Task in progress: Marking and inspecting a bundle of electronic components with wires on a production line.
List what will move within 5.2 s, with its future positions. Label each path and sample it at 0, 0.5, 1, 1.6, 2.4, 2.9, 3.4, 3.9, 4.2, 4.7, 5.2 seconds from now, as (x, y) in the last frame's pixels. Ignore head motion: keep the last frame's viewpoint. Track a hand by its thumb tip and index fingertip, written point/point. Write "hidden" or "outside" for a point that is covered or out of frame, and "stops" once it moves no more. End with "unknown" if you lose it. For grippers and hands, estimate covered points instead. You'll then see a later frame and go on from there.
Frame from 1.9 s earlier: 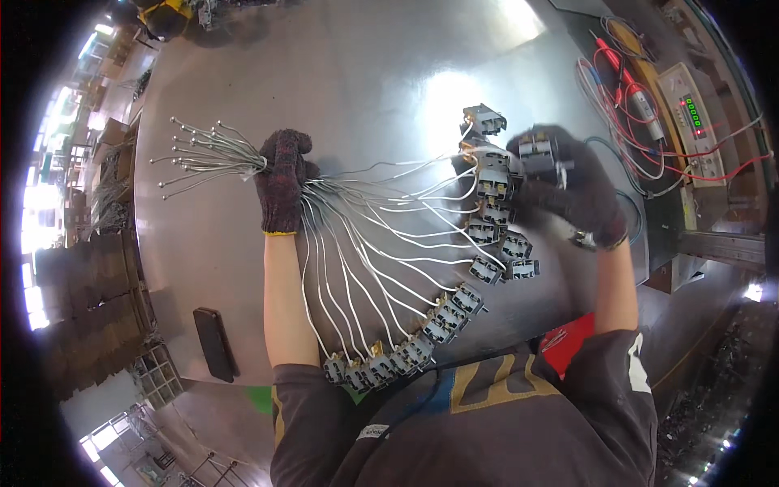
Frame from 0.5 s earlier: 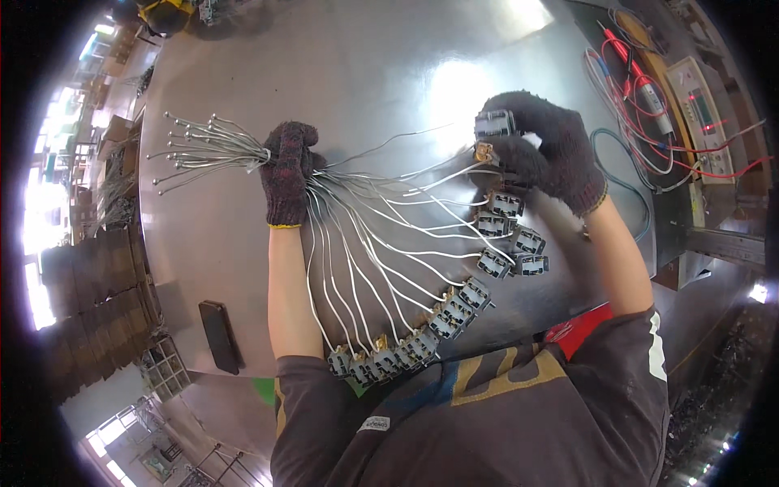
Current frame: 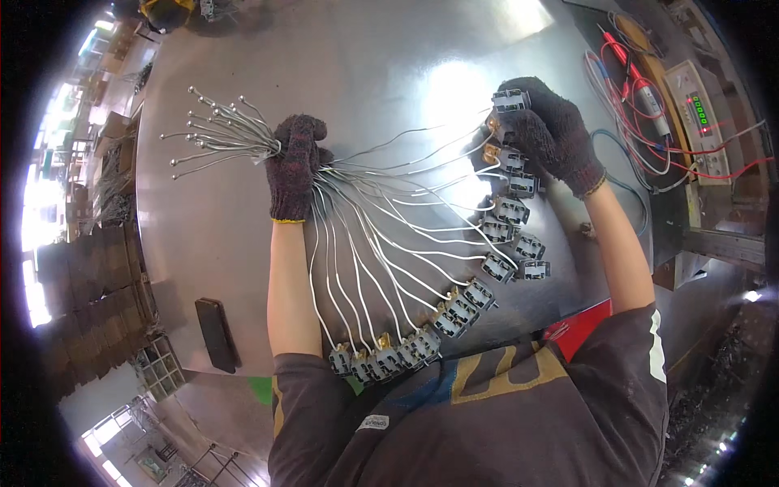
bundle of grey components with metal wires: (381, 222) (385, 225) (384, 228) (387, 227) (387, 230) (389, 234) (385, 232) (382, 236) (383, 232) (388, 242) (395, 242)
tape-wrapped test plug with cable: (585, 228) (585, 228) (585, 228) (585, 228) (585, 228) (585, 228) (585, 228) (585, 228) (585, 228) (585, 228) (602, 226)
single grey component with wire: (511, 161) (511, 161) (511, 161) (507, 124) (525, 171) stops
left hand: (303, 121)/(314, 127) (309, 121)/(318, 122) (311, 118)/(322, 125) (313, 121)/(322, 124) (323, 129)/(319, 109) (321, 121)/(323, 115) (312, 113)/(316, 113) (315, 112)/(313, 110) (314, 108)/(314, 106) (319, 117)/(313, 108) (288, 159)/(265, 145)
right hand: (509, 116)/(502, 93) (512, 112)/(499, 96) (538, 148)/(532, 104) (486, 161)/(495, 110) (531, 161)/(514, 130) (503, 145)/(488, 114) (524, 158)/(514, 127) (541, 126)/(536, 104) (528, 130)/(527, 101) (607, 195)/(619, 159) (593, 237)/(618, 204)

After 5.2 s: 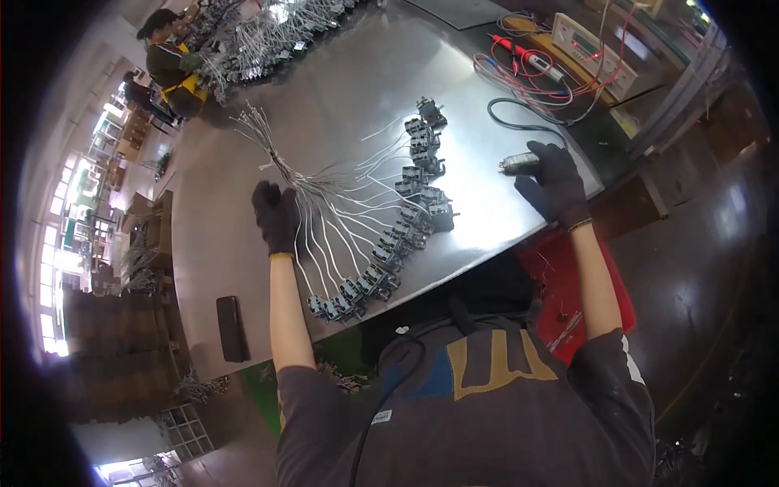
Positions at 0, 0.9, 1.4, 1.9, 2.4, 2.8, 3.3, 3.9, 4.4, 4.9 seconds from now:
bundle of grey components with metal wires: (343, 214) (343, 214) (343, 214) (343, 214) (359, 208) (363, 207) stops
tape-wrapped test plug with cable: (521, 163) (521, 173) (514, 181) (505, 177) (460, 76) (446, 86) (440, 90) (438, 94) (447, 102) (431, 113)
left hand: (286, 187)/(270, 181) (277, 217)/(277, 214) (281, 199)/(282, 197) (362, 197)/(357, 160) (412, 170)/(412, 118) (414, 173)/(421, 130) (413, 175)/(423, 131) (410, 181)/(427, 130) (415, 177)/(429, 135) (416, 176)/(431, 128)
right hand: (525, 181)/(536, 146) (544, 178)/(544, 168) (505, 190)/(519, 169) (511, 196)/(516, 177) (477, 105)/(480, 82) (465, 109)/(462, 89) (461, 112)/(457, 95) (461, 116)/(457, 96) (473, 119)/(460, 99) (452, 135)/(444, 113)

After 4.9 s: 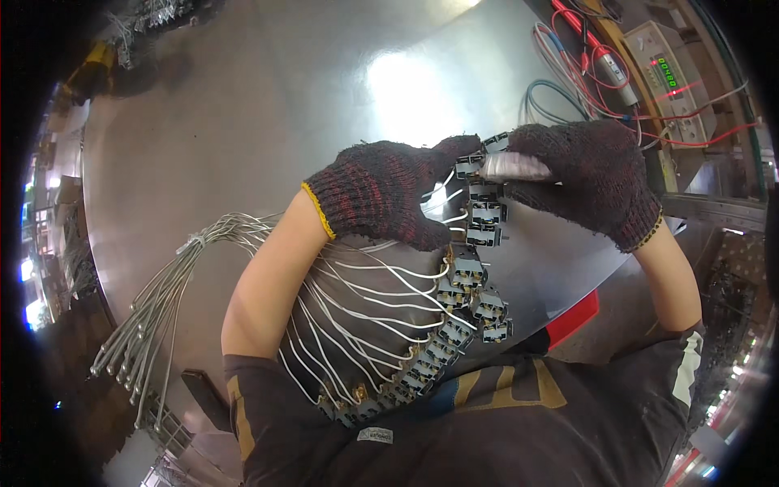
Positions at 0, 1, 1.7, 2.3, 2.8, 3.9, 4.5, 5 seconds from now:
tape-wrapped test plug with cable: (515, 167) (507, 168) (501, 170) (527, 194) (522, 195) (521, 194) (513, 199) (512, 199)
left hand: (448, 241)/(469, 143) (446, 239)/(464, 138) (432, 238)/(455, 139) stops
right hand: (515, 185)/(510, 142) (503, 187)/(508, 148) (501, 191)/(493, 148) (524, 218)/(522, 165) (529, 217)/(523, 171) (520, 218)/(519, 170) (523, 219)/(516, 172) (519, 220)/(513, 173)

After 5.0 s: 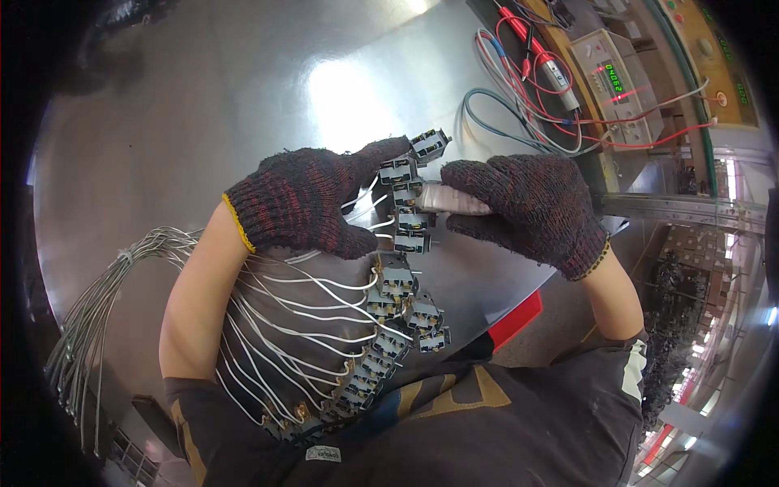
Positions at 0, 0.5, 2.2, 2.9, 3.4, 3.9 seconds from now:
bundle of grey components with metal wires: (298, 302) (301, 297) (269, 265) (263, 269) (244, 276) (253, 292)
tape-wrapped test plug with cable: (453, 200) (462, 196) (532, 189) stops
single grey component with wire: (408, 194) (408, 194) (399, 253) (395, 303) (428, 278) (420, 337)
left hand: (369, 244)/(397, 144) (379, 237)/(406, 135) (173, 109)/(194, 131) (179, 105)/(191, 123) (195, 130)/(190, 121) (201, 162)/(182, 142)
right hand: (460, 221)/(453, 173) (466, 212)/(454, 169) (384, 275)/(356, 241) (379, 319)/(374, 286) (395, 287)/(391, 257) (390, 358)/(385, 316)

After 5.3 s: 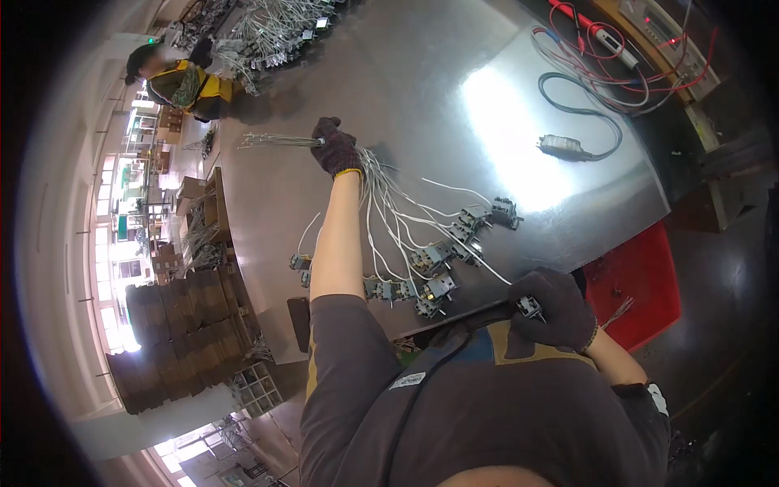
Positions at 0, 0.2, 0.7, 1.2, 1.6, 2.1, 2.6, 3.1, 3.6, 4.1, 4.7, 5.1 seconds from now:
bundle of grey components with metal wires: (392, 223) (394, 219) (393, 220) (391, 223) (389, 222) (400, 221) (395, 219) (382, 214) (349, 193) (349, 202) stops
single grey component with wire: (529, 307) (534, 308) (531, 308) (535, 308) (532, 305) (524, 311) (542, 318) (556, 346) (616, 330) hidden hidden hidden
left hand: (328, 120)/(337, 121) (329, 118)/(335, 118) (360, 137)/(360, 132) (362, 148)/(358, 138) (370, 156)/(359, 140) (344, 120)/(338, 113) (331, 109)/(336, 115) (326, 110)/(318, 114) (287, 146)/(286, 146) (299, 151)/(301, 151) (302, 190)/(294, 183) (295, 274)/(286, 266)
right hand: (513, 320)/(515, 297) (517, 323)/(519, 299) (516, 321)/(514, 297) (523, 319)/(520, 295) (521, 319)/(518, 293) (509, 330)/(503, 313) (529, 333)/(527, 333) (542, 357)/(538, 350) (609, 331)/(613, 327) (603, 274)/(605, 275) (580, 280)/(580, 264) (430, 162)/(425, 115)

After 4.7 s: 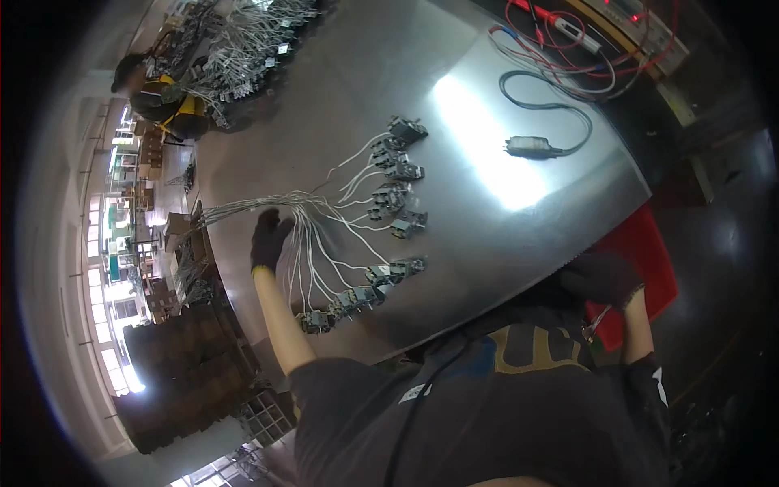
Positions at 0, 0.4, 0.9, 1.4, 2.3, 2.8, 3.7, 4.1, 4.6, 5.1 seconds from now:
bundle of grey components with metal wires: (331, 231) (331, 231) (354, 240) (356, 245) (384, 257) stops
tape-wrapped test plug with cable: (529, 147) (529, 147) (529, 147) (529, 147) (515, 170) (508, 146) (439, 150) (442, 150) (472, 160) (463, 164)
left hand: (283, 219)/(275, 213) (285, 303)/(276, 295) (336, 307)/(319, 303) (307, 302)/(304, 295) (406, 206)/(402, 168) (394, 207)/(386, 159) stops
right hand: (566, 276)/(565, 260) (400, 181)/(390, 134) (397, 218)/(394, 181) (410, 203)/(406, 170) (465, 172)/(465, 144) (473, 168)/(484, 139) (409, 172)/(402, 142) (415, 170)/(399, 141) (432, 188)/(420, 147) (439, 186)/(419, 151)

